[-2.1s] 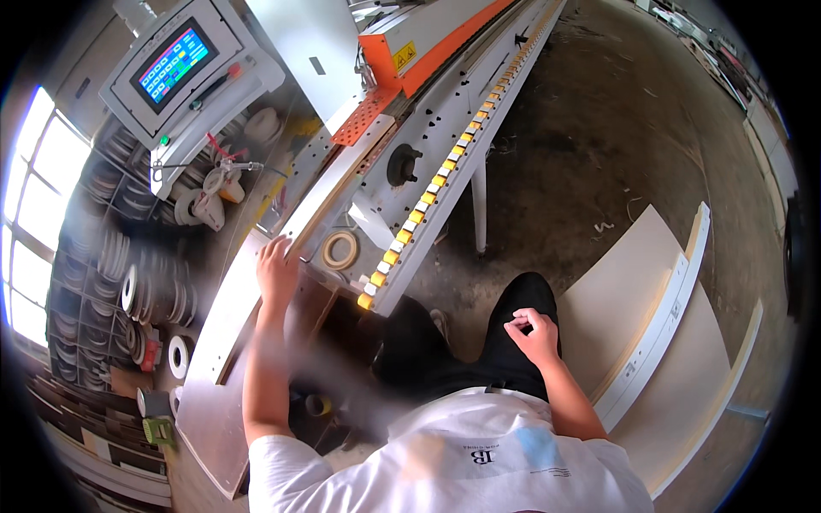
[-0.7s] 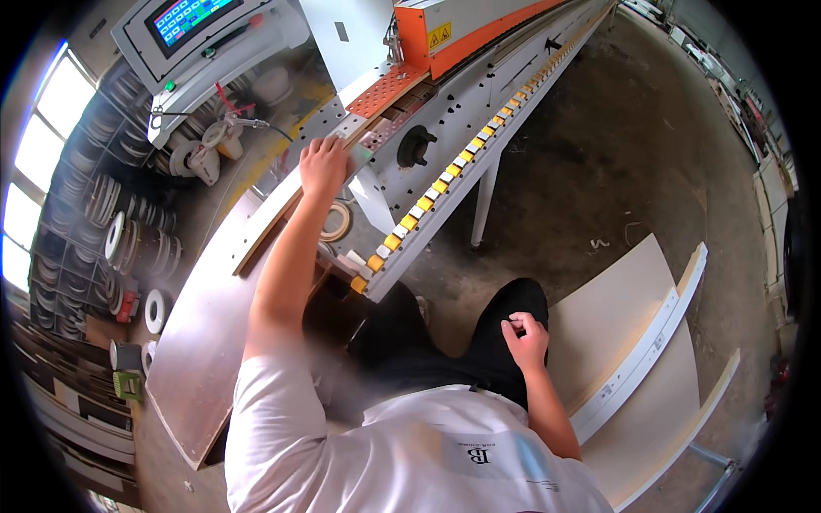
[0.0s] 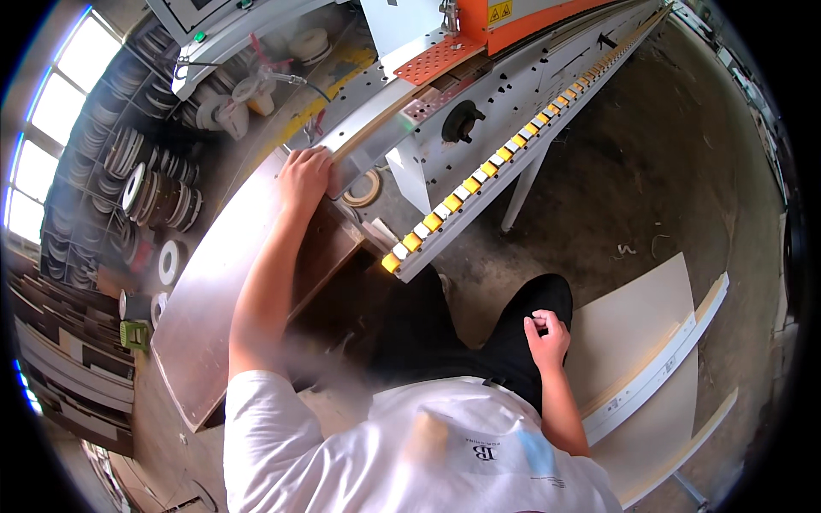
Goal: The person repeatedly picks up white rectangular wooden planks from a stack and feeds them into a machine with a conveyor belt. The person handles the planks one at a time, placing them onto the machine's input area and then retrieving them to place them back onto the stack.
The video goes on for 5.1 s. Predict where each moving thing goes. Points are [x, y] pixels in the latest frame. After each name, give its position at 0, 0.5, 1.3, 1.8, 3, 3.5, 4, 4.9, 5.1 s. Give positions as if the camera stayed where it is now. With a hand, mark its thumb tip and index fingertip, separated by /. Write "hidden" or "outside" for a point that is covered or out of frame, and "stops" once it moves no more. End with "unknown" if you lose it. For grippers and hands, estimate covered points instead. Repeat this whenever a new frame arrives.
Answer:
white wooden plank: [372, 114] [400, 94] hidden hidden hidden hidden hidden hidden hidden
white wooden plank: [635, 382] [635, 382] [625, 395] [617, 393] [520, 317] [347, 200] [319, 176] [331, 148] [355, 130]
left hand: [327, 161]/[328, 154] [370, 124]/[371, 116] [365, 128]/[363, 125] [366, 130]/[363, 131] [465, 307]/[487, 296] [326, 235]/[320, 211] [339, 180]/[336, 166] [367, 128]/[369, 123] [387, 111]/[389, 105]
right hand: [528, 320]/[537, 316] [529, 319]/[536, 317] [609, 389]/[624, 395] [599, 389]/[613, 400] [517, 326]/[534, 301] [518, 318]/[532, 303] [520, 323]/[531, 310] [523, 319]/[531, 308] [525, 317]/[532, 308]

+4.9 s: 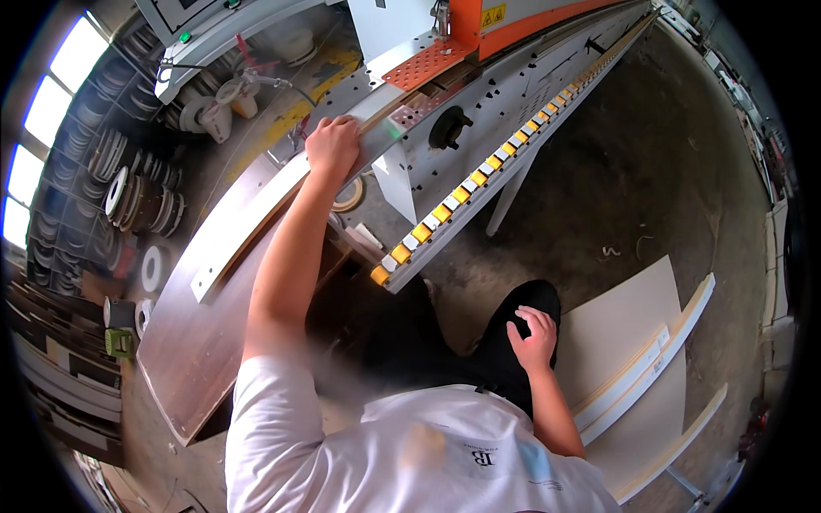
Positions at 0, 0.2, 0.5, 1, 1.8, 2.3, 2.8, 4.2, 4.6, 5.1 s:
white wooden plank: [317, 154] [341, 136] [360, 110] [348, 125] [391, 96] [434, 69] hidden hidden hidden hidden
white wooden plank: [621, 387] [621, 387] [621, 387] [621, 387] [621, 387] [621, 387] [605, 397] [694, 367] [664, 345] [563, 303]
left hand: [353, 133]/[356, 128] [374, 116]/[376, 110] [371, 124]/[371, 111] [295, 189]/[295, 176] [359, 136]/[355, 131] [348, 135]/[343, 132] [345, 134]/[341, 132] [350, 139]/[348, 139] [457, 202]/[470, 186] [535, 311]/[550, 295]
right hand: [512, 325]/[519, 314] [513, 323]/[521, 313] [515, 320]/[523, 311] [512, 322]/[520, 312] [517, 322]/[524, 315] [563, 342]/[575, 337] [578, 396]/[602, 397] [675, 373]/[675, 374] [661, 370]/[666, 362] [588, 331]/[589, 330]

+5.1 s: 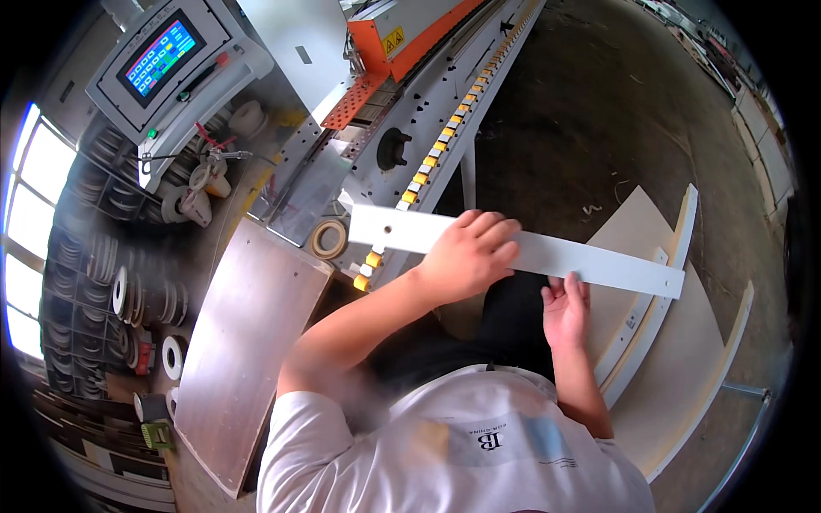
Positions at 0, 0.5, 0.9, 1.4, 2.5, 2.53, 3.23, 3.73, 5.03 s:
white wooden plank: [520, 250] [351, 206] [286, 212] [288, 198] [336, 144] [339, 143] [362, 104] hidden hidden
white wooden plank: [629, 330] [629, 330] [629, 330] [629, 330] [629, 330] [629, 330] [628, 317] [620, 317] [396, 235]
left hand: [504, 270]/[507, 249] [338, 240]/[328, 225] [291, 222]/[283, 214] [298, 201]/[291, 202] [338, 169]/[332, 171] [336, 171]/[331, 173] [326, 169]/[322, 171] [325, 170]/[322, 171] [379, 252]/[377, 233]
right hand: [570, 276]/[572, 275] [509, 302]/[525, 277] [511, 306]/[525, 281] [515, 305]/[527, 283] [521, 301]/[533, 282] [523, 300]/[536, 282] [592, 339]/[619, 332] [597, 340]/[620, 335] [529, 306]/[546, 286]

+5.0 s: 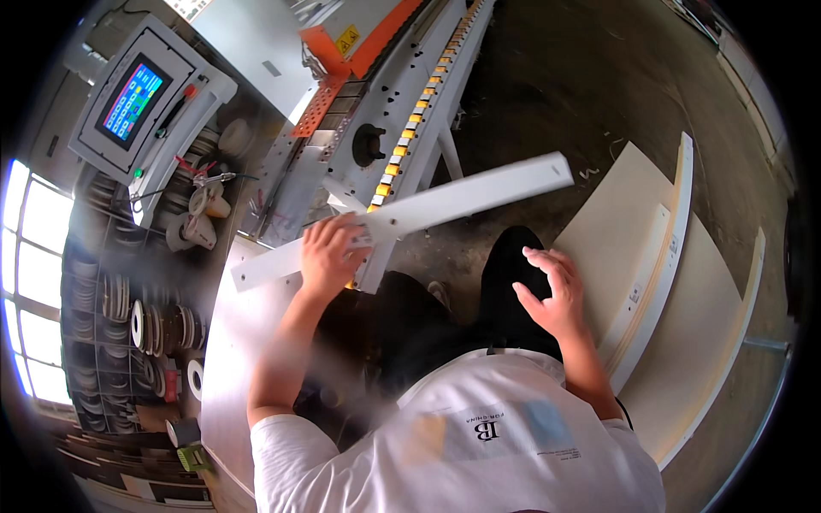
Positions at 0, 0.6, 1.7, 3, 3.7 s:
white wooden plank: [368, 231] [272, 227] [296, 173] [322, 115] hidden
white wooden plank: [635, 295] [635, 295] [635, 295] [635, 295] [621, 277]
left hand: [363, 249]/[356, 231] [276, 235]/[267, 230] [306, 168]/[301, 165] [293, 180]/[285, 175] [293, 184]/[289, 185]
right hand: [520, 283]/[533, 260] [501, 291]/[504, 273] [504, 285]/[506, 272] [522, 275]/[530, 262] [598, 291]/[617, 286]

